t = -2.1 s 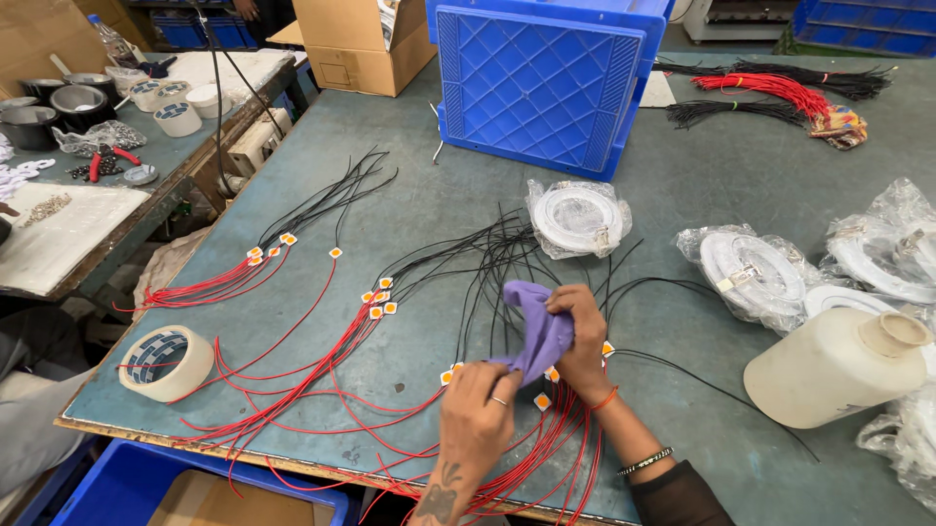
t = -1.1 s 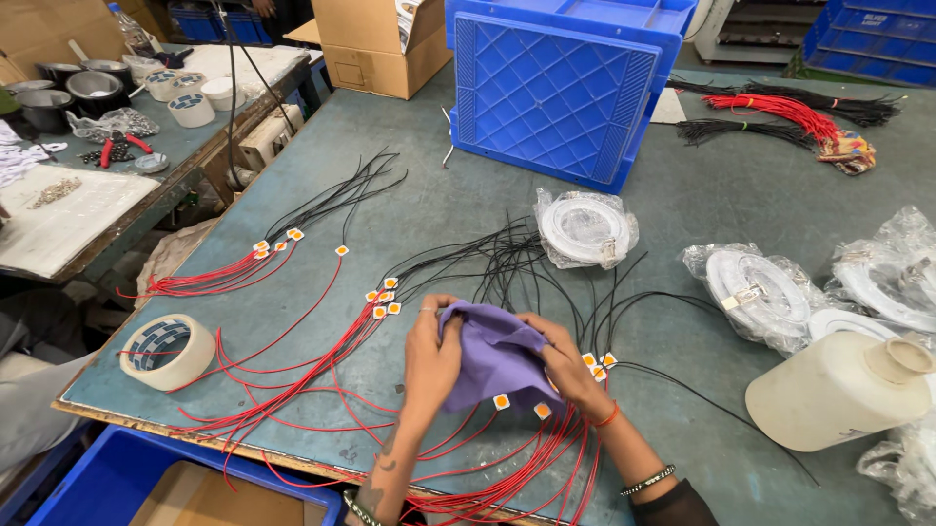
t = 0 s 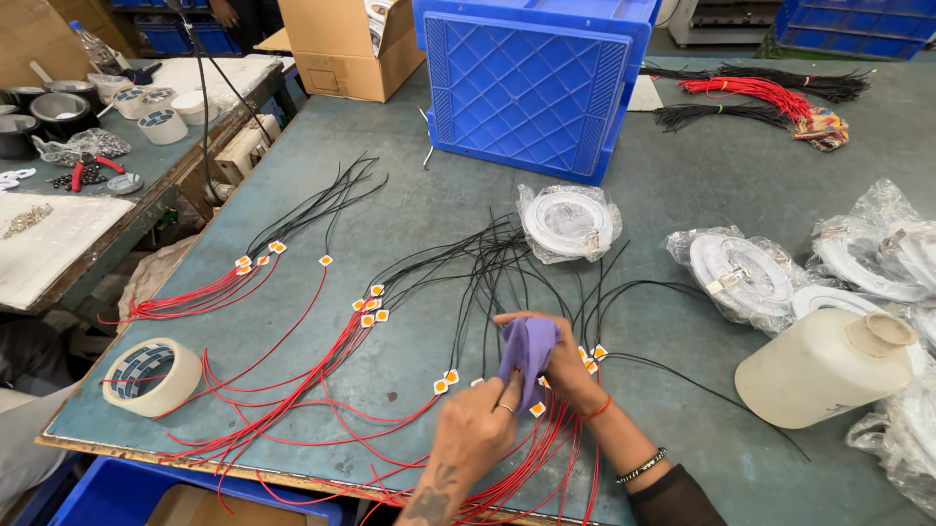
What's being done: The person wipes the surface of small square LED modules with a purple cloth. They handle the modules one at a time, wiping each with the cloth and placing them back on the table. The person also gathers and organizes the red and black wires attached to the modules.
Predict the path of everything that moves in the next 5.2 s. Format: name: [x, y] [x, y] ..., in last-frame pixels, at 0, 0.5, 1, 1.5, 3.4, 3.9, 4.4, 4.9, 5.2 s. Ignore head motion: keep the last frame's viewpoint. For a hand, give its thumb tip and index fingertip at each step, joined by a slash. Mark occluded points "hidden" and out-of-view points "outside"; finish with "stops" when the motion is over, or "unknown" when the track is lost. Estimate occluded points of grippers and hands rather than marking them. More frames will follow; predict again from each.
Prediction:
purple cloth: [528, 352] [518, 352] [514, 347] [529, 352] outside outside outside outside [903, 325]
white plastic bottle: [822, 370] [822, 370] [822, 370] [822, 370] [851, 388] [913, 462] [851, 371] [848, 349] [819, 354]
left hand: [506, 403]/[517, 369] [534, 406]/[523, 387] [490, 367]/[493, 354] [518, 393]/[515, 381] unknown
right hand: [519, 347]/[501, 325] [511, 342]/[500, 333] [525, 332]/[519, 311] [522, 325]/[514, 316] outside outside outside [879, 287]/[869, 274] [834, 315]/[812, 283]

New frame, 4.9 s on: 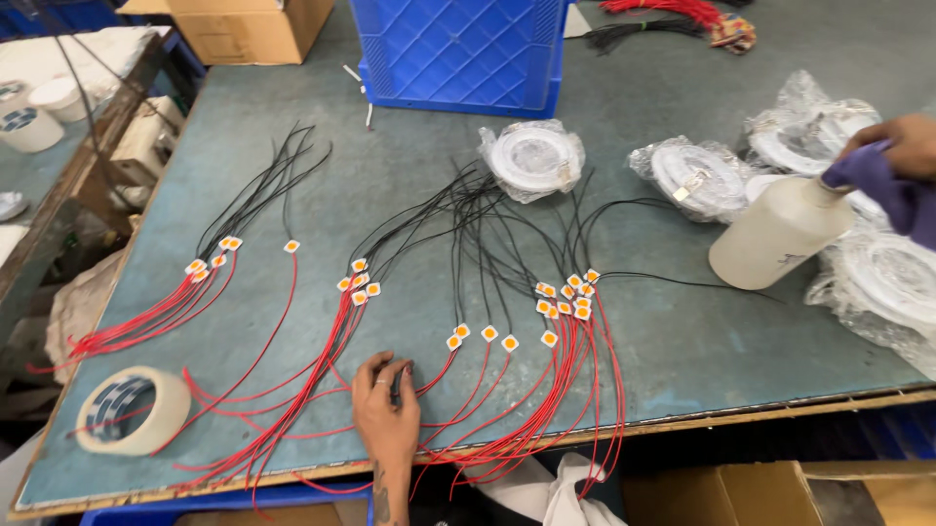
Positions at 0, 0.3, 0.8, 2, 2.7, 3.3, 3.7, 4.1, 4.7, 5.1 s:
purple cloth: [888, 184] [832, 197] [569, 300] [557, 297] [474, 294] [469, 307] stops
white plastic bottle: [778, 231] [767, 237] [750, 249] stops
square LED module with red and black wires: [373, 289] [373, 289] [373, 289] [373, 289] [423, 325] stops
left hand: [405, 374]/[404, 361] [411, 369]/[408, 359] [431, 377]/[424, 370] [357, 305]/[344, 301] [412, 350]/[416, 337] [421, 359]/[425, 335] stops
right hand: [799, 172]/[789, 163] [778, 201]/[756, 176] [544, 282]/[549, 277] [530, 274]/[534, 273] [454, 302]/[444, 296] [448, 310]/[450, 312] [455, 309]/[460, 310] [454, 314]/[460, 312] [444, 303]/[447, 307] [446, 315]/[449, 315]

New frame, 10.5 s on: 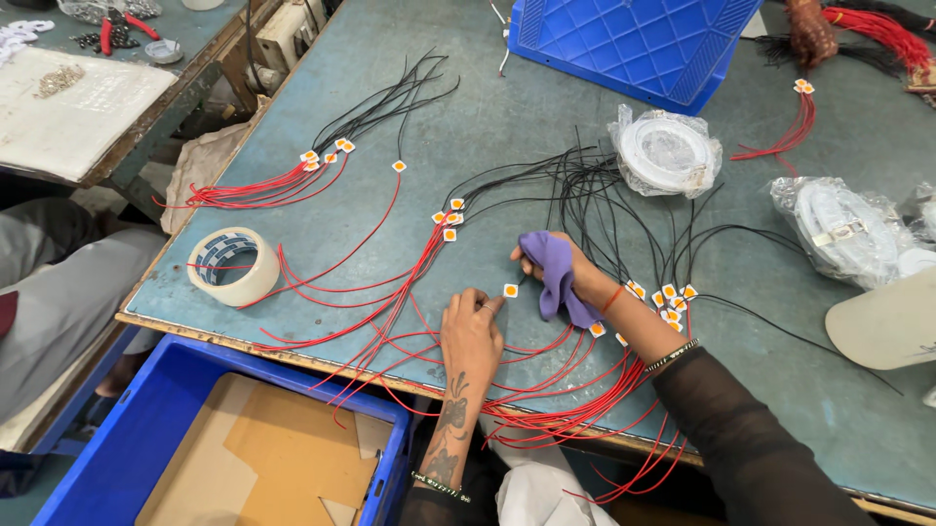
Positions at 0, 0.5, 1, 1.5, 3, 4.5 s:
purple cloth: [554, 275] [548, 280] [537, 282] [543, 272] [543, 278] [679, 240]
square LED module with red and black wires: [510, 291] [526, 285] [591, 288] stops
bunch of wired LED modules: [663, 302] [663, 302] [663, 302] [663, 302] [663, 302] [641, 315]
left hand: [488, 323]/[502, 297] [489, 311]/[494, 292] [545, 288]/[532, 274] [540, 285]/[538, 275] [503, 305]/[504, 289] [538, 351]/[517, 347]
right hand: [527, 253]/[517, 258] [530, 256]/[525, 266] [518, 259]/[511, 263] [523, 243]/[519, 239] [528, 239]/[516, 240] [655, 196]/[639, 192]

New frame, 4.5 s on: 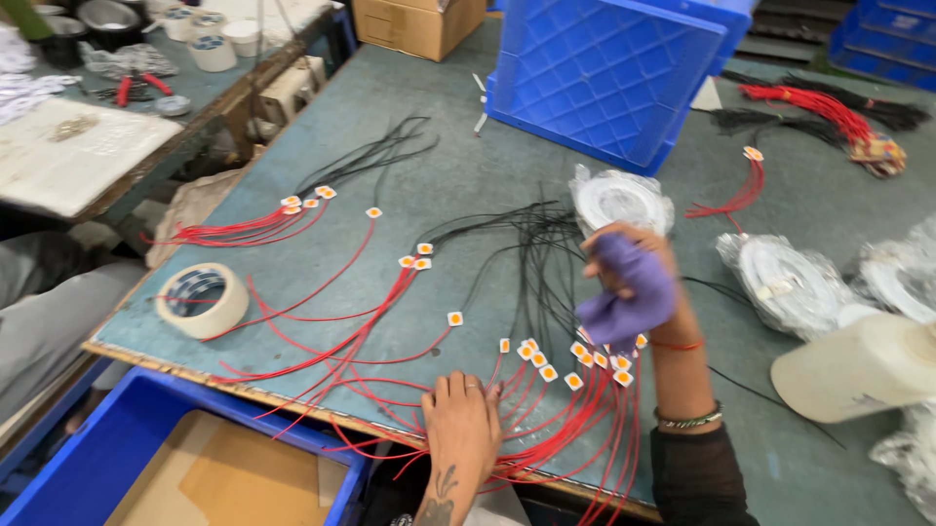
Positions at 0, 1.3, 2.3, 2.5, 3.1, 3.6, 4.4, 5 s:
purple cloth: [629, 289] [856, 333] [842, 320] [839, 321] [827, 318] [780, 314] [764, 314] [752, 317]
bunch of wired LED modules: [592, 361] [582, 358] [564, 358] [564, 325] [567, 111] [295, 11] [340, 195] [327, 193]
left hand: [500, 395]/[480, 390] [563, 432]/[547, 419] [539, 428]/[541, 420] [519, 389]/[533, 392] [396, 61]/[441, 97] outside [299, 239]/[304, 219] [261, 218]/[260, 213]
right hand: [605, 248]/[593, 245] [922, 279]/[882, 261] [887, 258]/[851, 254] [885, 257]/[852, 249] [872, 260]/[836, 252] [805, 253]/[777, 255] [779, 257]/[751, 259] [761, 260]/[732, 255]

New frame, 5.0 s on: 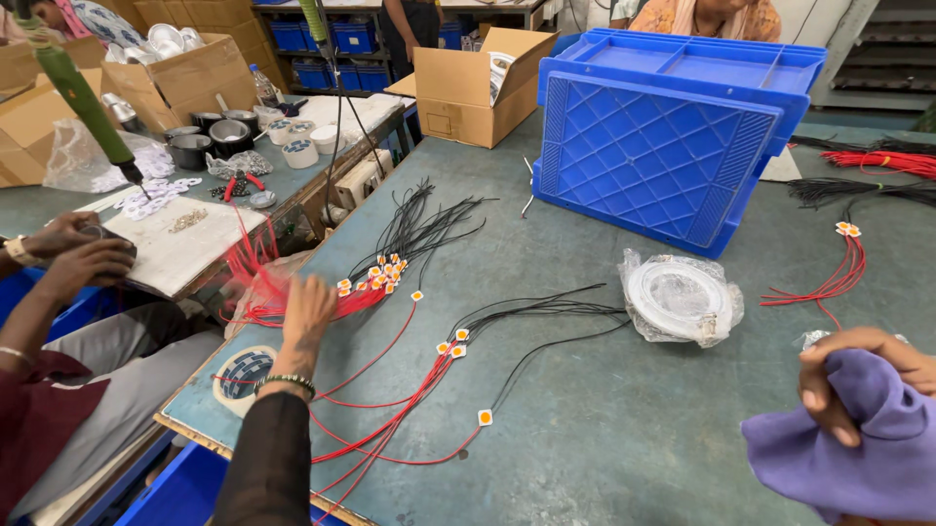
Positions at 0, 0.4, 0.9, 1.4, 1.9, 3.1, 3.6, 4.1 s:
purple cloth: [851, 443] [854, 446] [872, 453] [842, 458] [567, 468] [602, 488] [599, 489] [590, 489]
square LED module with red and black wires: [486, 418] [486, 418] [486, 418] [486, 418] [512, 474] [523, 473] stops
left hand: [323, 297]/[323, 292] [320, 326]/[327, 312] [365, 344]/[386, 320] [473, 442]/[464, 428] [507, 475]/[501, 469] [528, 479]/[523, 474] stops
right hand: [854, 369]/[814, 359] [851, 376]/[814, 360] [867, 376]/[828, 370] [792, 386]/[766, 382] [523, 466]/[520, 463] [559, 466]/[564, 467] [557, 470]/[560, 467] [550, 467]/[557, 465]

